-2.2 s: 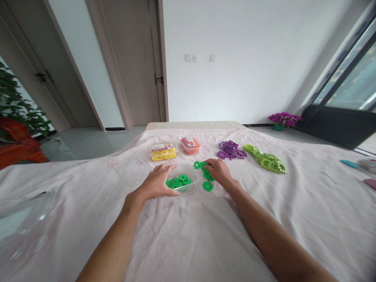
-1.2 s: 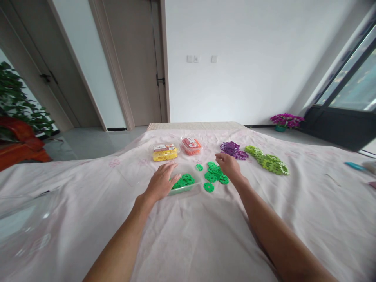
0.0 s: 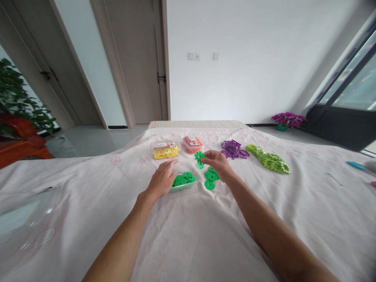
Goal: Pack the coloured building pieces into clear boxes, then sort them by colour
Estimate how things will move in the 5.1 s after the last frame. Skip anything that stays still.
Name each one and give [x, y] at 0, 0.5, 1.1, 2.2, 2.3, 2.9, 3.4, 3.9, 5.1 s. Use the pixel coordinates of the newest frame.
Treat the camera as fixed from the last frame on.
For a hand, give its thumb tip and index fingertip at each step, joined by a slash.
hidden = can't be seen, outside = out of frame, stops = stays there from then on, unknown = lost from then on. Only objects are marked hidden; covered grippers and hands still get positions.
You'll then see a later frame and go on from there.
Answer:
bunch of green building pieces: [210, 185] [210, 185] [210, 185] [210, 185] [210, 185] [210, 185] [209, 183] [210, 181] [216, 178]
left hand: [175, 172]/[179, 160] [174, 172]/[178, 161] [173, 173]/[180, 163] [173, 173]/[179, 163] [173, 172]/[179, 162] [180, 170]/[181, 163] [178, 181]/[177, 175] [181, 170]/[180, 166] [188, 189]/[185, 165]
right hand: [201, 160]/[202, 158] [208, 161]/[205, 157] [211, 170]/[213, 167] [212, 171]/[213, 168] [210, 166]/[212, 164] [207, 161]/[205, 158] [211, 188]/[208, 179] [212, 185]/[213, 181] [219, 183]/[216, 174]

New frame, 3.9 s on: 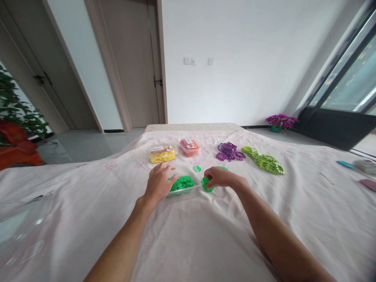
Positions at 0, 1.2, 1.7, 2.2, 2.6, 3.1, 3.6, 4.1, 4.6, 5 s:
bunch of green building pieces: [207, 184] [213, 180] [211, 179] [187, 182] hidden hidden hidden hidden hidden hidden
left hand: [178, 174]/[177, 169] [185, 193]/[182, 168] [187, 196]/[182, 166] [187, 194]/[180, 164] [188, 194]/[183, 180] [188, 195]/[181, 170] [179, 195]/[177, 163] [178, 195]/[176, 164] [177, 195]/[178, 167] unknown
right hand: [209, 188]/[210, 184] [216, 186]/[213, 176] [214, 181]/[213, 176] [190, 177]/[186, 173] [217, 163]/[214, 161] [216, 171]/[218, 168] [211, 168]/[212, 167] [203, 167]/[195, 164] [221, 168]/[225, 170] [218, 171]/[222, 171]

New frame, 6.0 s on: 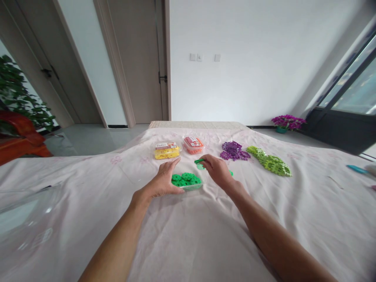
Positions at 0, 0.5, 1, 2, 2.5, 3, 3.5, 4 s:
bunch of green building pieces: [226, 175] [226, 174] [226, 174] [205, 165] hidden hidden hidden hidden
bunch of green building pieces: [226, 180] [226, 180] [226, 180] [226, 180] [225, 179] [222, 176] [202, 166] [202, 157]
small green gear piece: [200, 167] [200, 167] [200, 167] [200, 167] [200, 167] [200, 167] [200, 166] [200, 158]
left hand: [182, 191]/[180, 159] [183, 192]/[183, 163] [183, 193]/[184, 171] stops
right hand: [202, 161]/[200, 162] [204, 163]/[195, 159] [231, 173]/[230, 173] [204, 168]/[204, 167] [225, 179]/[224, 172] [223, 183]/[222, 179] [202, 170]/[203, 166] [201, 160]/[203, 159]

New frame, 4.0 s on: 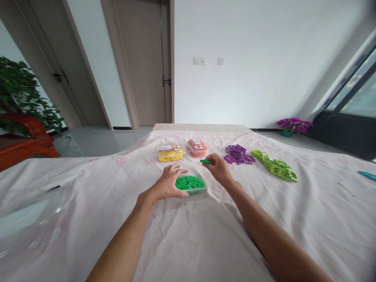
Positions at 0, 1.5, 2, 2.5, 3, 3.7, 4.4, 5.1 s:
clear plastic box: [191, 184] [190, 186] [190, 186] [190, 186] [189, 187] [190, 186] [189, 179] [199, 146]
plain clear lid: hidden hidden [182, 158] [188, 181] [189, 182] [190, 181] [189, 174] [199, 143]
left hand: [186, 197]/[188, 172] [147, 169]/[146, 171] [163, 158]/[161, 161] [174, 175]/[167, 181] [172, 178]/[167, 185] [175, 188]/[168, 197] [162, 168]/[166, 178] [168, 174]/[168, 179]
right hand: [205, 164]/[207, 163] [215, 175]/[207, 169] [214, 157]/[207, 153] [206, 164]/[201, 163] [200, 165]/[198, 169] [200, 165]/[199, 169] [204, 163]/[204, 167] [214, 142]/[213, 144]

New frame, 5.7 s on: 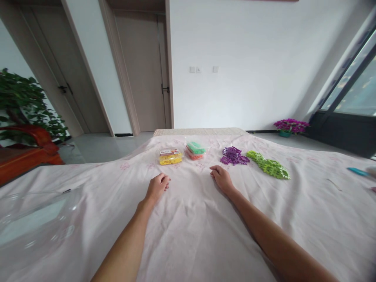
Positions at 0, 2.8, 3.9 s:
empty clear plastic box: hidden [167, 183] [187, 192]
clear lid with red label: hidden [168, 177] [184, 159]
left hand: [169, 178]/[170, 181] [152, 172]/[154, 163] [177, 146]/[174, 146]
right hand: [214, 173]/[210, 169] [214, 172]/[210, 170] [203, 183]/[196, 174]

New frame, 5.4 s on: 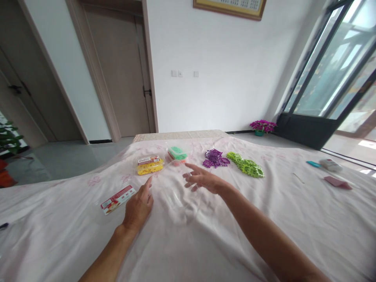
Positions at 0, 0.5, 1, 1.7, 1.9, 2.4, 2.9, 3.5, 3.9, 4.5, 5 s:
empty clear plastic box: [178, 177] [220, 140] [213, 150] [208, 170] [219, 154] [226, 155] [220, 161] [214, 161] [181, 184] [165, 197] [165, 197]
pile of purple building pieces: [216, 159] [216, 159] [215, 158] [203, 174] [199, 190] stops
left hand: [148, 196]/[151, 179] [150, 198]/[158, 192] [150, 198]/[158, 191] [150, 198]/[158, 192] [149, 199]/[157, 192] [140, 199]/[145, 192] [139, 198]/[145, 192] [139, 199]/[144, 192] [138, 192]/[140, 185] [146, 195]/[151, 192] [150, 194]/[151, 182]
right hand: [187, 179]/[186, 164] [223, 145]/[225, 130] [220, 151]/[212, 142] [221, 170]/[208, 157] [225, 163]/[217, 149] [230, 163]/[224, 148] [227, 165]/[217, 152] [224, 168]/[213, 152] [188, 174]/[182, 172] [208, 185]/[201, 172] [208, 174]/[205, 173]

